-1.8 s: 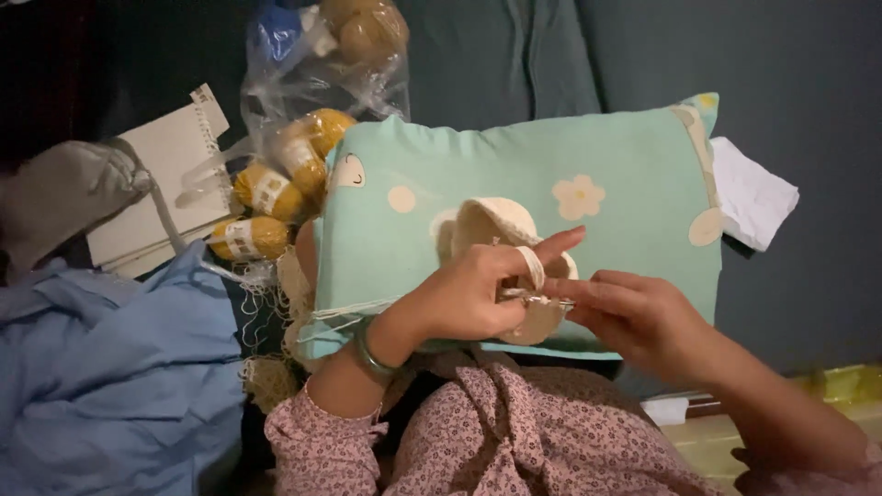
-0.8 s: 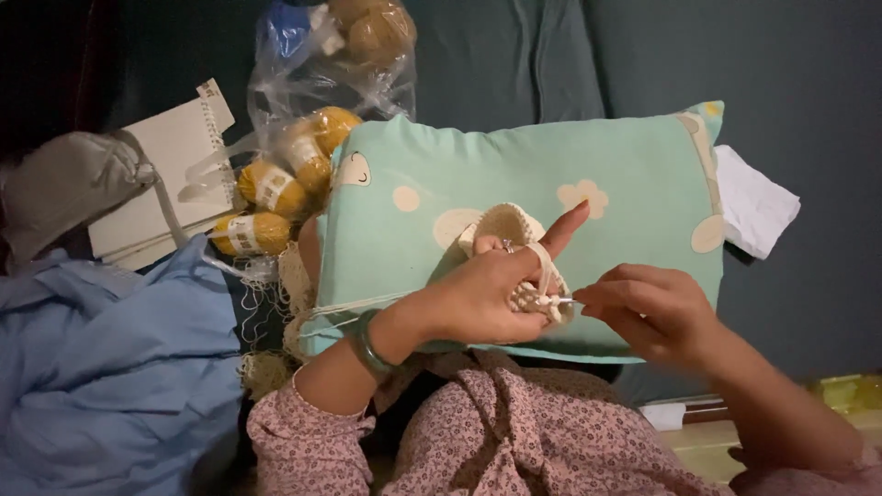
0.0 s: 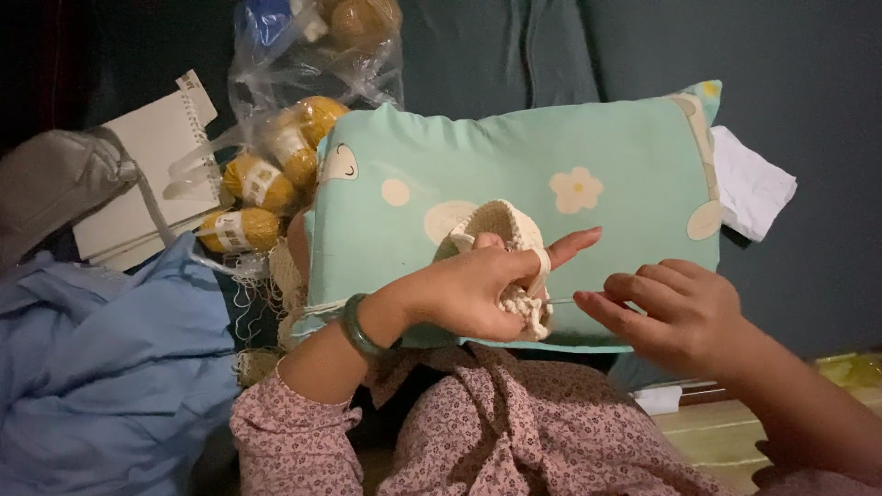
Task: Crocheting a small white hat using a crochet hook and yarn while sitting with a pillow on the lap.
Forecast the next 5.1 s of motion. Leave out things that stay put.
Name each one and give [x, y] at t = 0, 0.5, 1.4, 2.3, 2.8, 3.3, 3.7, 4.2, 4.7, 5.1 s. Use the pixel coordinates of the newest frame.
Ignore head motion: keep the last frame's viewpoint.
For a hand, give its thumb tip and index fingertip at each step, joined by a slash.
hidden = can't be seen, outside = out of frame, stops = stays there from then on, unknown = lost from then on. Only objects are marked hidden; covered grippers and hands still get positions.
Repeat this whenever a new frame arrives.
small white crocheted hat: [506, 248] [507, 251] [518, 253] [519, 277] [512, 258] [511, 277] [509, 260] [512, 263] [503, 242] [503, 233]
pink-handled crochet hook: [571, 300] [579, 308] [608, 242] [580, 306] [566, 273] [540, 285] [545, 244] [558, 253] [550, 264] [544, 256]
white yarn strands: [325, 309] [325, 308] [372, 312] [359, 298] [379, 278] [314, 317] [369, 326] [327, 313] [364, 300] [369, 296]
left hand: [532, 320]/[509, 296] [531, 328]/[503, 296] [555, 307]/[522, 319] [486, 224]/[469, 255] [408, 215]/[401, 229] [514, 272]/[554, 222] [472, 222]/[492, 213] [511, 273]/[521, 232] [537, 279]/[541, 249] [535, 271]/[536, 228]
right hand: [601, 298]/[582, 300] [609, 323]/[587, 305] [593, 258]/[602, 284] [549, 319]/[555, 309] [554, 286]/[543, 279] [537, 292]/[539, 287] [550, 259]/[550, 219] [559, 257]/[554, 234] [565, 275]/[536, 258] [562, 283]/[545, 251]

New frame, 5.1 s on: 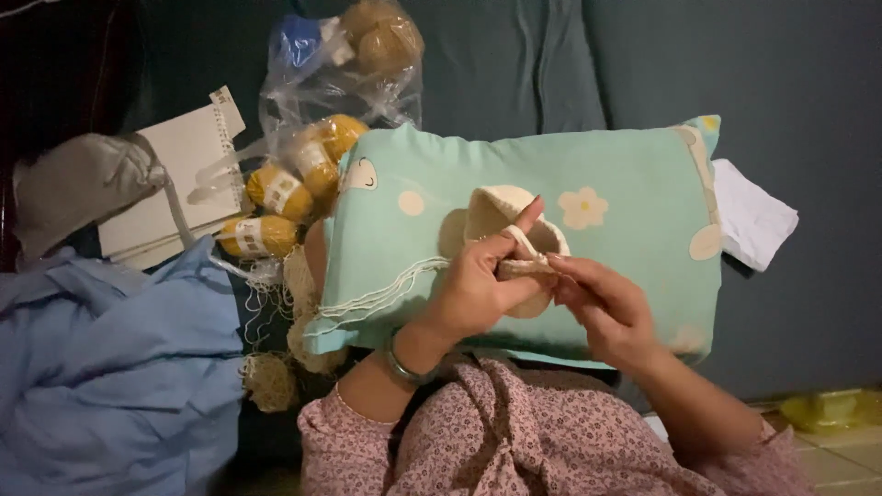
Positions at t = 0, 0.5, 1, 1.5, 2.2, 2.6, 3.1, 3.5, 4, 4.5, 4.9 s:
small white crocheted hat: [511, 241] [513, 247] [514, 244] [520, 250] [523, 251] [513, 259] [520, 269] [524, 266] [512, 241] [510, 238] [517, 243]
pink-handled crochet hook: [550, 266] [567, 283] [589, 301] [576, 268] [564, 276] [568, 279] [560, 273] [563, 271] [567, 279] [566, 276] [555, 281]
white yarn strands: [383, 293] [387, 290] [391, 288] [390, 288] [385, 290] [352, 298] [319, 315] [324, 310] [378, 293] [381, 292] [386, 289]
left hand: [541, 278]/[543, 237] [537, 304]/[526, 295] [552, 310]/[567, 291] [542, 321]/[527, 327] [541, 274]/[540, 273] [464, 230]/[457, 249] [537, 267]/[566, 241] [509, 253]/[536, 238] [540, 306]/[544, 247] [549, 289]/[554, 251] [555, 291]/[568, 270]
right hand: [566, 292]/[551, 260] [591, 291]/[577, 284] [608, 317]/[595, 307] [570, 278]/[584, 292] [551, 291]/[547, 270] [550, 295]/[550, 295] [551, 295]/[563, 284] [572, 269]/[567, 260] [568, 282]/[565, 276] [575, 282]/[552, 253] [611, 282]/[571, 276]

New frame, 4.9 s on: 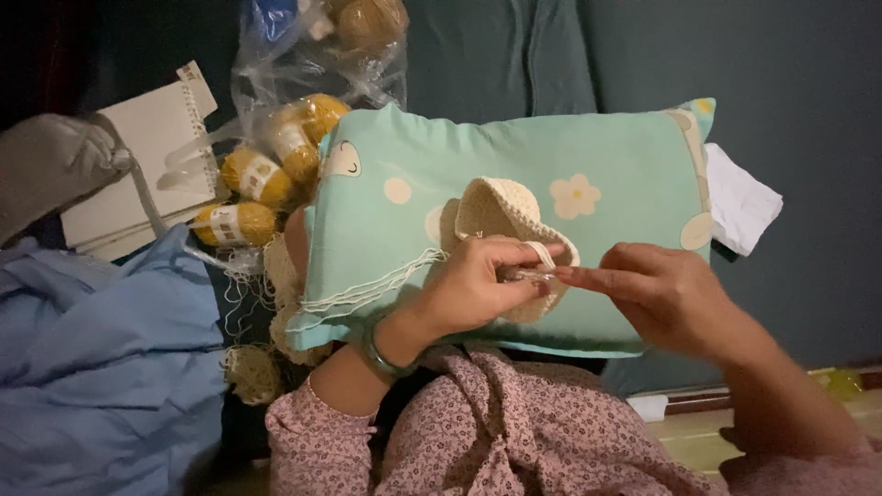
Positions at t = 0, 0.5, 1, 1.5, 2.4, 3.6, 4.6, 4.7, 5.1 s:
small white crocheted hat: [510, 237] [517, 234] [517, 228] [505, 223] [514, 217] [508, 237] [515, 229] [513, 229] [508, 226]
pink-handled crochet hook: [549, 276] [599, 284] [568, 274] [565, 275] [603, 274] [549, 265] [552, 249] [552, 251] [548, 272]
white yarn strands: [372, 287] [382, 283] [384, 281] [384, 281] [385, 281] [346, 299] [356, 297] stops
left hand: [549, 288]/[563, 265] [548, 281]/[574, 248] [560, 281]/[565, 267] [575, 272]/[567, 266] [548, 274]/[561, 277] [502, 259]/[522, 248] [497, 273]/[524, 257] [487, 274]/[520, 273] [553, 289]/[536, 247]
right hand: [606, 277]/[565, 272] [633, 296]/[570, 277] [600, 299]/[571, 272] [570, 285]/[578, 269] [617, 288]/[617, 289] [571, 270]/[536, 268] [574, 270]/[538, 229] [568, 272]/[534, 228] [564, 276]/[536, 244]

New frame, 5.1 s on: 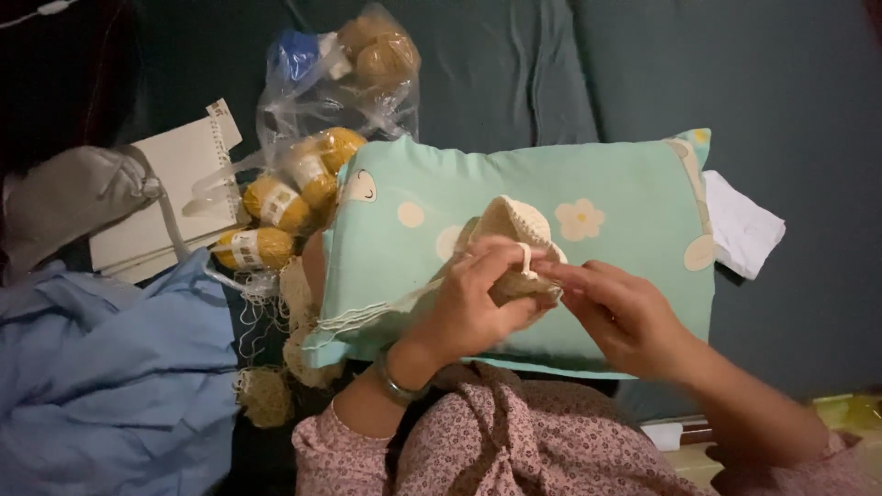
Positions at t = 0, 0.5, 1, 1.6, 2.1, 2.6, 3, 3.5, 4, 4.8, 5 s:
small white crocheted hat: [515, 245] [519, 252] [523, 258] [526, 264] [520, 264] [518, 272] [513, 285] [513, 286] [521, 284] [531, 289] [532, 290]
pink-handled crochet hook: [554, 288] [574, 283] [574, 283] [571, 291] [567, 294] [576, 297] [576, 307] [577, 306] [558, 296] [579, 287] [580, 279]
white yarn strands: [375, 310] [381, 307] [379, 307] [383, 308] [380, 311] [364, 313] [346, 318] [346, 319] [351, 320] [354, 317] [372, 311]
left hand: [559, 303]/[542, 264] [558, 303]/[561, 256] [556, 315]/[563, 267] [561, 310]/[567, 255] [555, 312]/[567, 254] [546, 330]/[582, 271] [534, 335]/[568, 301] [531, 333]/[578, 298] [554, 334]/[563, 312] [551, 312]/[542, 286] [535, 253]/[526, 275]
right hand: [570, 292]/[542, 261] [598, 292]/[584, 293] [589, 289]/[580, 293] [587, 298]/[579, 298] [580, 300]/[572, 298] [598, 306]/[585, 303] [581, 310]/[598, 310] [591, 312]/[595, 311] [585, 293]/[560, 285] [555, 316]/[560, 272] [564, 303]/[568, 300]

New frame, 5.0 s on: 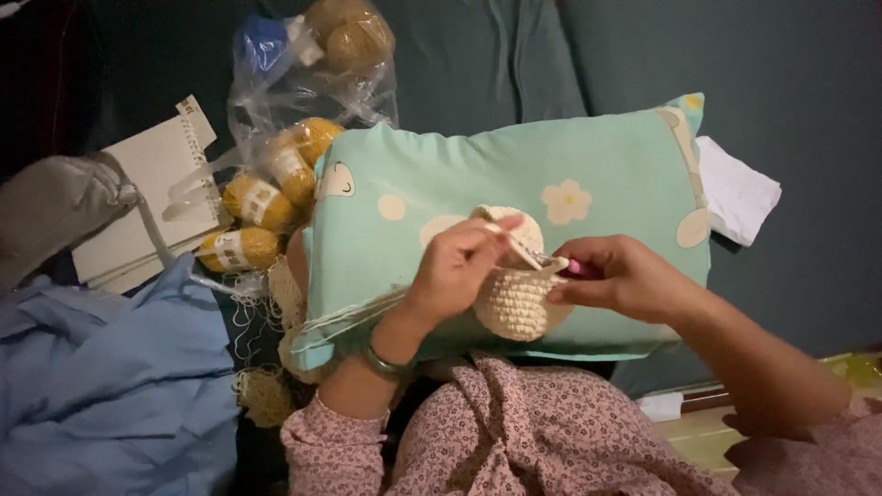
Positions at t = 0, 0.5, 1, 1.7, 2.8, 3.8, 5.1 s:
small white crocheted hat: [520, 278] [515, 270] [527, 278] [525, 268] [498, 232] [493, 240] [499, 239]
pink-handled crochet hook: [568, 265] [565, 269] [571, 263] [576, 272] [602, 295] [563, 277] [561, 286]
white yarn strands: [353, 314] [319, 323] [326, 323] [363, 312] [380, 301] [369, 304] [365, 309]
left hand: [519, 242]/[511, 265] [490, 279]/[459, 252] [513, 244]/[528, 210] [554, 300]/[552, 262] [534, 286]/[570, 250] [546, 296]/[538, 286] [557, 309]/[556, 282]
right hand: [553, 290]/[557, 286] [558, 292]/[539, 270] [561, 292]/[549, 274] [589, 278]/[566, 255] [635, 301]/[556, 289] [581, 292]/[570, 278] [567, 295]/[558, 289]

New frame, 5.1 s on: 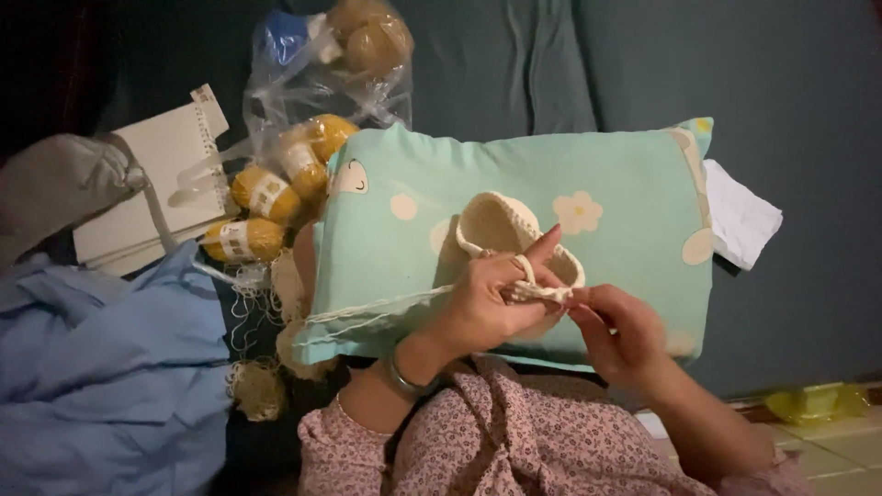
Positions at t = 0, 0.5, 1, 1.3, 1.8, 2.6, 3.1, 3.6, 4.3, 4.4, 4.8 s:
small white crocheted hat: [513, 245] [510, 250] [508, 245] [512, 249] [517, 259] [494, 243] [499, 258] [510, 250] [504, 257] [503, 256] [496, 260]
pink-handled crochet hook: [568, 296] [580, 301] [587, 311] [591, 314] [574, 305] [568, 293] [562, 285] [564, 299] [578, 299] stops
white yarn strands: [375, 306] [374, 306] [344, 314] [359, 312] [349, 312] [383, 310] [353, 314] [359, 312] [366, 315] [366, 314] [345, 316]
left hand: [566, 317]/[568, 291] [545, 317]/[548, 306] [527, 316]/[518, 312] [546, 323]/[549, 319] [541, 319]/[557, 307] [556, 301]/[561, 290] [546, 292]/[540, 282] [543, 306]/[547, 310] [557, 313]/[563, 295] [553, 315]/[551, 301] [547, 311]/[536, 300]
right hand: [574, 305]/[565, 299] [614, 318]/[591, 307] [630, 314]/[605, 318] [605, 328]/[597, 336] [597, 327]/[573, 301] [594, 310]/[566, 301] [603, 292]/[565, 283] [591, 314]/[566, 298] [587, 307]/[583, 292] [596, 307]/[584, 298] [605, 319]/[592, 306]

